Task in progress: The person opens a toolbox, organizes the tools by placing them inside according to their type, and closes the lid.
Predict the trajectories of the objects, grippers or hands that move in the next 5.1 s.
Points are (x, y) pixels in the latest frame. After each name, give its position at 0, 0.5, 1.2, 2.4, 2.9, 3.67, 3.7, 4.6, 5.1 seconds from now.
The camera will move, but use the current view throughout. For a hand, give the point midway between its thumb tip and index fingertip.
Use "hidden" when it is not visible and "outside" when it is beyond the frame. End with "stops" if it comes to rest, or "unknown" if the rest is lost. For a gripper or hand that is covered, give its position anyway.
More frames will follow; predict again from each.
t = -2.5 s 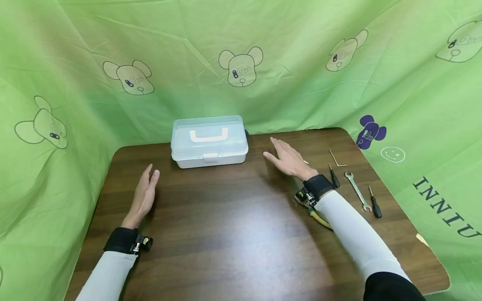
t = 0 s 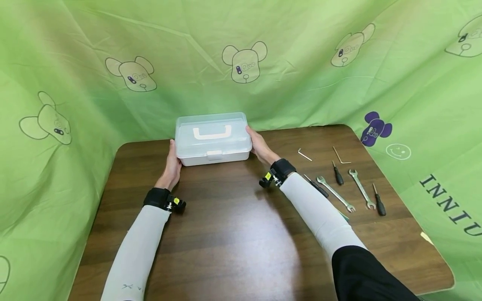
white plastic toolbox with clear lid: (213, 140) (216, 142) (221, 148) (228, 163) (229, 169) stops
left hand: (178, 137) (181, 142) (185, 149) (189, 167) (190, 173) (186, 171) (185, 171) (188, 161) (191, 161)
right hand: (251, 125) (254, 127) (260, 134) (271, 150) (274, 156) (285, 160) (286, 161) (260, 202) (244, 198)

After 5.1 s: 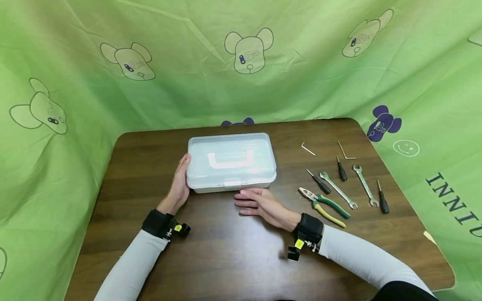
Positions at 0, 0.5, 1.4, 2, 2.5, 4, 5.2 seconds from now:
right hand: (245, 194) (237, 189) (235, 187) (235, 187) (236, 188) (257, 200) (274, 167)

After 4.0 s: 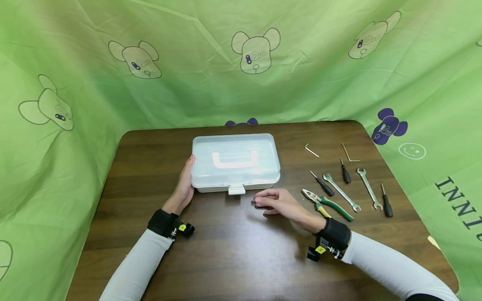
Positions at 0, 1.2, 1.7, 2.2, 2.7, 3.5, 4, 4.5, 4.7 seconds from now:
right hand: (260, 200) (278, 167) (272, 163) (268, 167) (269, 165) (267, 154) (267, 143) (266, 127) (267, 119)

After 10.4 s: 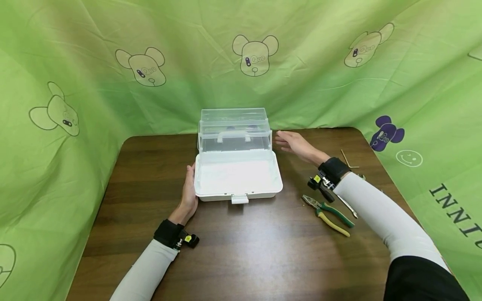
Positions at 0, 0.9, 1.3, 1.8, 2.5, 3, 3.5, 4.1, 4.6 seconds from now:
right hand: (284, 132) (302, 149) (310, 161) (317, 179) (323, 205) (324, 212) (329, 215) stops

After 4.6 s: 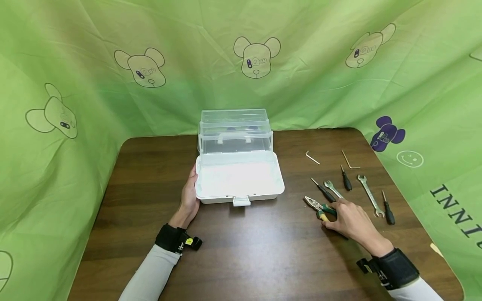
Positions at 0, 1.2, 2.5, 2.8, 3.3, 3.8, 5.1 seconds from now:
pliers with green and yellow handles: (326, 213) (324, 207) (310, 179) (299, 175) (272, 169) (253, 171) (244, 184)
right hand: (333, 216) (332, 210) (316, 182) (303, 175) (277, 170) (263, 175) (252, 183)

